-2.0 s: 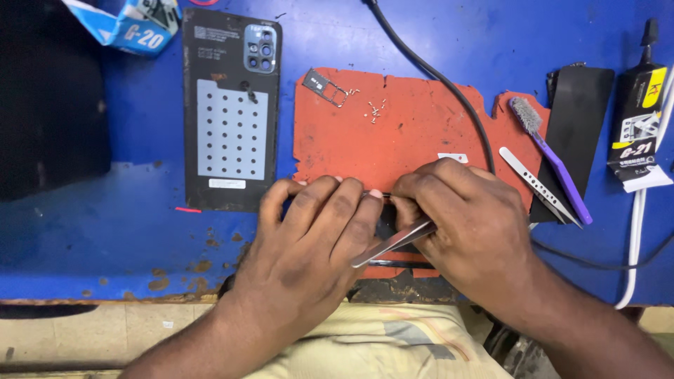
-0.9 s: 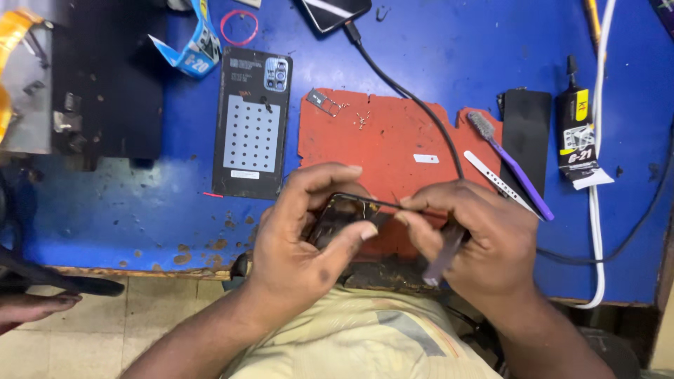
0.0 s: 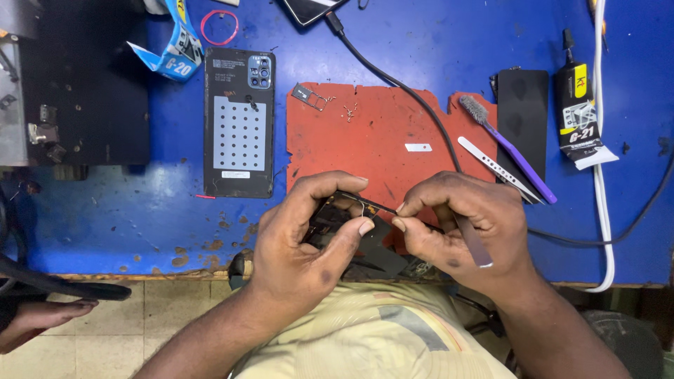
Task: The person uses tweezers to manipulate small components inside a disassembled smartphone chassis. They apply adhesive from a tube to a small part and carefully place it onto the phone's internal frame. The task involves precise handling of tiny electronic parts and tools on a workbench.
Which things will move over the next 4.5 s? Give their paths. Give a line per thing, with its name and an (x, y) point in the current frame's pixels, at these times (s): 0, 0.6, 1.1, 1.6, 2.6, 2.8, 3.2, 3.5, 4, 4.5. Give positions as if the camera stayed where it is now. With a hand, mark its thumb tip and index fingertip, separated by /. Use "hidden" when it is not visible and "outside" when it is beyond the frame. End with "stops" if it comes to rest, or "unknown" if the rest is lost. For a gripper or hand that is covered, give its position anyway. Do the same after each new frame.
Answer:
black phone inner frame: (380, 240) (379, 241) (378, 245) (377, 246) (371, 239) (371, 235) (387, 230) (386, 222) (377, 216) (373, 217)
long steel tweezers: (471, 236) (475, 228) (468, 232) (466, 226) (459, 227) (460, 217) (417, 194) (528, 174) (449, 228) (442, 227)
left hand: (365, 225)/(355, 185) (364, 225)/(354, 184) (367, 229)/(363, 186) (369, 228)/(366, 186) (346, 215)/(349, 205) (346, 212)/(351, 204) (332, 224)/(321, 174) (349, 259)/(342, 206) stops
right hand: (402, 224)/(409, 211) (405, 225)/(411, 207) (401, 226)/(399, 209) (398, 225)/(395, 210) (395, 220)/(395, 207) (398, 217)/(398, 201) (397, 202)/(389, 191) (454, 164)/(438, 179) (396, 211)/(397, 201) (396, 209)/(398, 201)

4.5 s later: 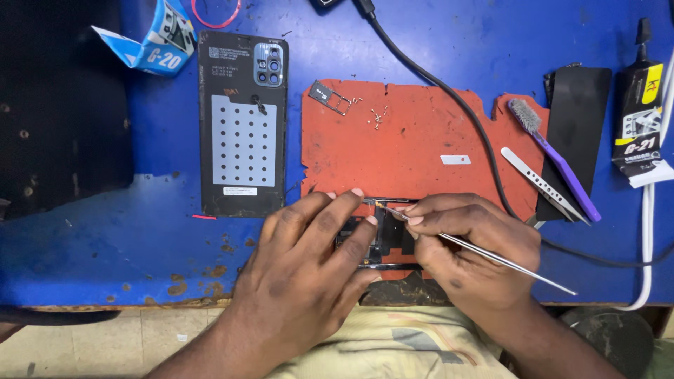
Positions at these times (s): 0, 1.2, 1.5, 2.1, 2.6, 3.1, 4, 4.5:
black phone inner frame: (396, 234) (394, 234) (394, 233) (395, 234) (396, 235) (396, 235) (408, 228) (410, 228)
long steel tweezers: (477, 249) (471, 254) (469, 254) (468, 253) (471, 253) (503, 248) (504, 241) (510, 237)
left hand: (373, 279)/(368, 222) (362, 258)/(370, 209) (361, 259)/(369, 210) (360, 257)/(364, 210) (355, 256)/(364, 208) (363, 259)/(368, 210) (397, 265)/(388, 206) (396, 260)/(389, 207)
right hand: (422, 225)/(427, 219) (417, 220)/(417, 216) (416, 223)/(419, 217) (414, 222)/(416, 216) (417, 223)/(416, 216) (432, 219)/(440, 217) (440, 214)/(447, 209) (439, 216)/(448, 210)

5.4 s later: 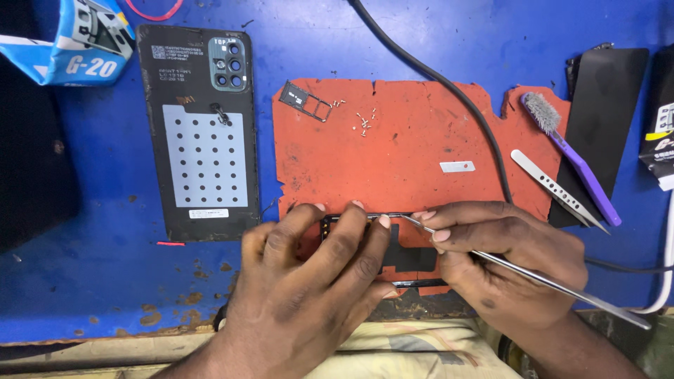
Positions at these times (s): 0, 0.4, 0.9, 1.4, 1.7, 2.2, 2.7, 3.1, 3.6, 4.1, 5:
black phone inner frame: (403, 249) (403, 250) (404, 251) (405, 251) (404, 251) (405, 251) (408, 251) (404, 259) (399, 260) (397, 266) (396, 267)
long steel tweezers: (523, 272) (520, 274) (525, 267) (528, 267) (529, 263) (522, 270) (592, 261) (423, 255) (419, 256) (414, 271) (420, 275)
left hand: (388, 288)/(379, 227) (388, 290)/(379, 229) (384, 291)/(380, 229) (387, 292)/(380, 231) (387, 293)/(378, 233) (387, 292)/(377, 233) (388, 288)/(377, 229) (389, 307)/(375, 238) (387, 312)/(371, 244) (383, 312)/(372, 254) (384, 315)/(367, 254)
right hand: (439, 235)/(450, 234) (436, 235)/(450, 235) (439, 231)/(444, 226) (438, 231)/(442, 229) (438, 227)/(444, 224) (435, 235)/(442, 231) (509, 236)/(503, 226) (400, 230)/(406, 214) (398, 227)/(409, 215) (394, 238)/(410, 227) (398, 234)/(413, 227)

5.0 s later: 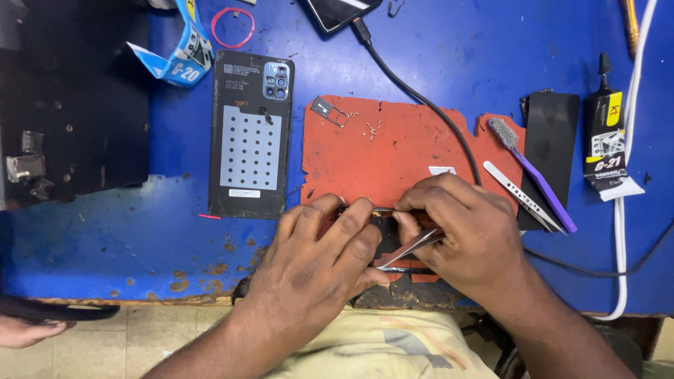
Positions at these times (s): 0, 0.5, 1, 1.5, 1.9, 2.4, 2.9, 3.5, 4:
black phone inner frame: (395, 240) (397, 240) (389, 254) (389, 255) (387, 254) (387, 253) (388, 253) (389, 255) (387, 241)
long steel tweezers: (414, 245) (429, 240) (496, 233) (503, 238) (498, 236) (498, 234) (487, 228) (478, 225) (500, 243)
left hand: (385, 285)/(372, 229) (383, 285)/(375, 220) (377, 237)/(370, 193) (377, 237)/(369, 193) (373, 235)/(366, 192) (372, 234)/(364, 191) (375, 237)/(368, 193) (377, 238)/(372, 195) (364, 230)/(347, 175)
right hand: (396, 215)/(408, 204) (402, 217)/(413, 206) (425, 242)/(431, 228) (424, 241)/(426, 228) (419, 237)/(423, 227) (416, 237)/(421, 226) (407, 235)/(411, 219) (408, 237)/(405, 215) (438, 229)/(440, 214)

